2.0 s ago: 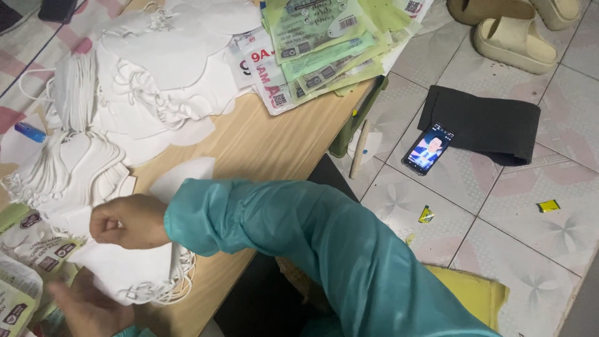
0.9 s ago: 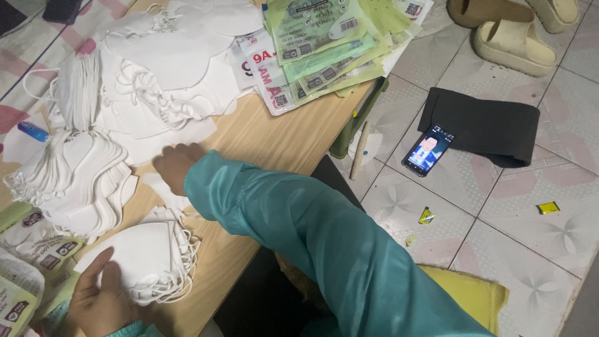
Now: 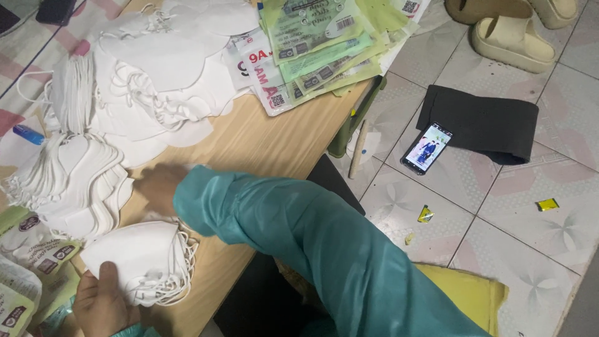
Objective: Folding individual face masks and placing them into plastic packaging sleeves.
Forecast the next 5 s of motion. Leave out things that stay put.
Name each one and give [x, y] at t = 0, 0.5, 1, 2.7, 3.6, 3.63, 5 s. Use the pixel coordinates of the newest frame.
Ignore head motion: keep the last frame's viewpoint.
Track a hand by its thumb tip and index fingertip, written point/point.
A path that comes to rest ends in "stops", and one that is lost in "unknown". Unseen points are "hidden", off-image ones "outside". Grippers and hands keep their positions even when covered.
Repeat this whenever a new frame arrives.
stack of white face masks: [140, 264] [145, 263] [145, 263] [166, 194] [174, 186] stops
white face mask: hidden [168, 195] [115, 184] [71, 273] [99, 260] [99, 259] hidden
white face mask: hidden hidden hidden hidden [156, 181] [156, 180] [125, 255]
left hand: [109, 264]/[106, 254] [121, 263]/[98, 251] [115, 261]/[113, 252] [62, 296]/[55, 279] [87, 276]/[70, 265] [87, 276]/[71, 264] [103, 259]/[109, 252]
right hand: [144, 212]/[141, 192] [187, 186]/[178, 181] [122, 185]/[121, 170] [177, 216]/[160, 203] [182, 174]/[168, 168] [181, 174]/[168, 168] [118, 224]/[126, 221]

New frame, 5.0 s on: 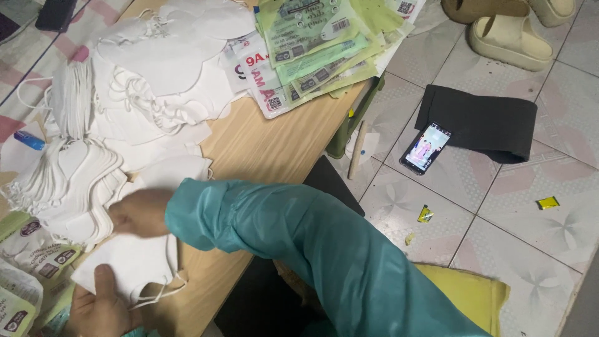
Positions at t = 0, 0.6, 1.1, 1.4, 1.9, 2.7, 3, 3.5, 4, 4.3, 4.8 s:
white face mask: [168, 175] [156, 186] [110, 181] [115, 258] [114, 258] [122, 257] [122, 257] [122, 259] hidden hidden hidden
white face mask: hidden hidden hidden [160, 182] [160, 182] [159, 184] [160, 185] [116, 180] [126, 267] [119, 259] [121, 257]
white face mask: hidden hidden hidden hidden hidden hidden hidden hidden [163, 182] [163, 182] [137, 174]
left hand: [101, 265]/[107, 257] [100, 273]/[97, 264] [92, 278]/[91, 265] [64, 285]/[96, 258] [99, 271]/[92, 264] [106, 269]/[95, 259] [109, 270]/[96, 259] [102, 274]/[98, 260] [113, 264]/[109, 254] [107, 269]/[85, 263] [107, 272]/[100, 262]
right hand: [117, 230]/[124, 226] [169, 193]/[166, 166] [120, 188]/[118, 172] [115, 258]/[103, 238] [158, 192]/[153, 169] [171, 188]/[170, 154] [177, 181]/[173, 165] [126, 168]/[118, 163] [108, 254]/[113, 243] [162, 192]/[160, 172] [149, 170]/[141, 165]

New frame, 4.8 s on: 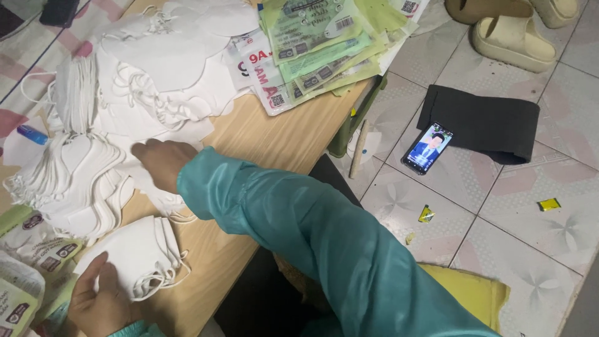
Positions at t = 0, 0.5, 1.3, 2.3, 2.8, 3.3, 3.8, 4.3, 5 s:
stack of white face masks: [131, 256] [137, 267] [131, 256] [129, 262] [130, 258] [137, 256] [142, 266] [137, 255] [144, 251]
white face mask: [140, 170] [125, 261] [122, 253] hidden hidden hidden hidden hidden hidden
white face mask: hidden [172, 170] [162, 177] [108, 256] [121, 258] [130, 254] hidden hidden hidden
white face mask: hidden hidden hidden [154, 180] [154, 180] [155, 184] [97, 242] [122, 251] [132, 250]
white face mask: hidden hidden hidden hidden hidden hidden [170, 170] [170, 170] [143, 176]
left hand: [109, 268]/[102, 257] [102, 260]/[105, 253] [106, 267]/[40, 271] [58, 275]/[86, 253] [104, 265]/[63, 266] [109, 266]/[103, 256] [52, 281]/[102, 251] [105, 266]/[100, 256] [109, 266]/[102, 255]
right hand: [152, 167]/[144, 162] [108, 249]/[108, 243] [180, 182]/[175, 155] [130, 242]/[130, 234] [187, 178]/[172, 174] [183, 175]/[172, 173] [131, 232]/[131, 226] [169, 189]/[157, 188] [162, 176]/[153, 170]

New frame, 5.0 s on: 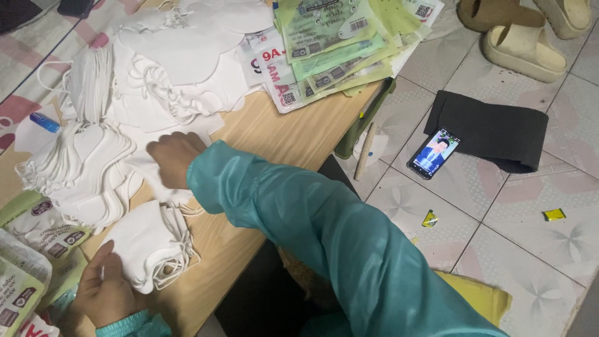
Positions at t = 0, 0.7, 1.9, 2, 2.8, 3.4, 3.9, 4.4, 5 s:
stack of white face masks: [150, 243] [154, 259] [153, 244] [152, 243] [145, 241] [151, 241] [147, 241] [145, 247] [153, 242]
white face mask: [154, 168] [138, 256] [148, 238] [148, 238] hidden hidden hidden hidden hidden
white face mask: hidden [183, 166] [118, 152] [108, 174] [136, 233] [142, 233] hidden hidden hidden
white face mask: hidden hidden hidden hidden [171, 174] [128, 172] [115, 230] [125, 245] [143, 236]
left hand: [114, 257]/[109, 246] [116, 249]/[122, 256] [116, 254]/[111, 244] [97, 251]/[113, 242] [111, 254]/[115, 268] [117, 253]/[119, 265] [115, 255]/[108, 258] [118, 253]/[108, 251] [128, 257]/[123, 242]
right hand: [170, 170]/[162, 164] [143, 244]/[142, 242] [147, 167]/[136, 160] [135, 181]/[126, 180] [188, 185]/[178, 181] [146, 174]/[136, 170] [128, 248]/[120, 245] [131, 229]/[134, 224] [198, 193]/[180, 189]

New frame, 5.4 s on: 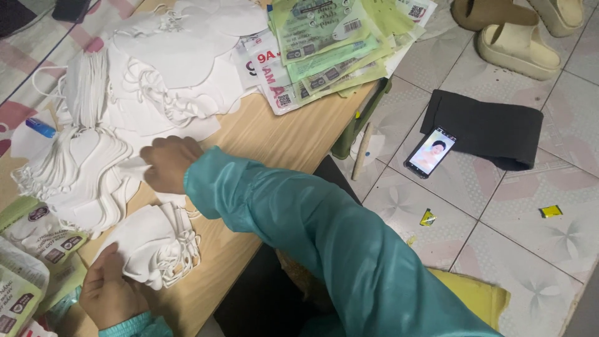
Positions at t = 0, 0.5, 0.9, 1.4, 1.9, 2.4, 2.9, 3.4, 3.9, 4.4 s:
white face mask: [139, 170] [118, 232] [122, 239] [132, 237] [135, 239] [131, 239] [137, 236] [138, 237] hidden hidden
white face mask: hidden [167, 172] [167, 172] [160, 177] [166, 179] [171, 179] [154, 168] [142, 155] [115, 243] [125, 250]
white face mask: hidden hidden hidden hidden hidden hidden hidden hidden [185, 163] [175, 174]
left hand: [117, 256]/[112, 247] [105, 253]/[114, 269] [111, 262]/[84, 250] [116, 262]/[107, 249] [116, 262]/[109, 249] [118, 260]/[110, 246] [119, 258]/[112, 246] [121, 257]/[112, 246] [88, 262]/[104, 248] [122, 254]/[102, 251]
right hand: [153, 172]/[154, 166] [130, 254]/[117, 260] [189, 192]/[175, 187] [190, 183]/[181, 185] [181, 179]/[178, 169] [190, 169]/[183, 150] [183, 161]/[164, 153] [173, 156]/[148, 143] [123, 227]/[99, 218] [191, 170]/[178, 154]

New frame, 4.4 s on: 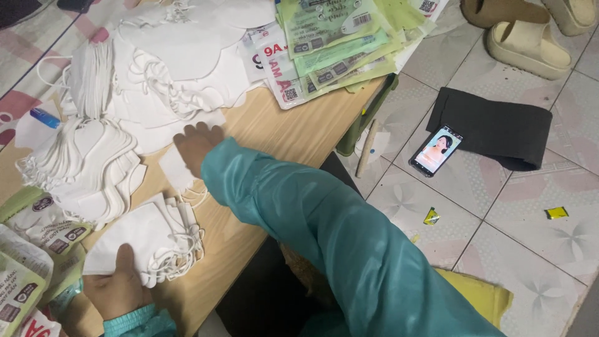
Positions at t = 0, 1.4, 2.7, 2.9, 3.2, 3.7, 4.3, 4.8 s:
stack of white face masks: [145, 242] [150, 241] [156, 244] [156, 260] [156, 260] [168, 209] [196, 157] [206, 157]
white face mask: [180, 166] [139, 234] hidden hidden hidden hidden hidden hidden
white face mask: hidden [182, 163] [111, 206] [110, 245] [70, 256] [84, 262] [183, 221] [190, 212]
left hand: [126, 245]/[106, 242] [118, 246]/[117, 238] [107, 253]/[99, 249] [95, 253]/[99, 227] [80, 290]/[70, 277] [76, 281]/[69, 271] [164, 229]/[160, 221] [167, 224]/[151, 219]
right hand: [195, 162]/[182, 146] [190, 166]/[183, 147] [129, 184]/[126, 167] [123, 232]/[122, 213] [128, 260]/[103, 208] [176, 251]/[144, 247] [193, 159]/[191, 136] [216, 152]/[204, 112]

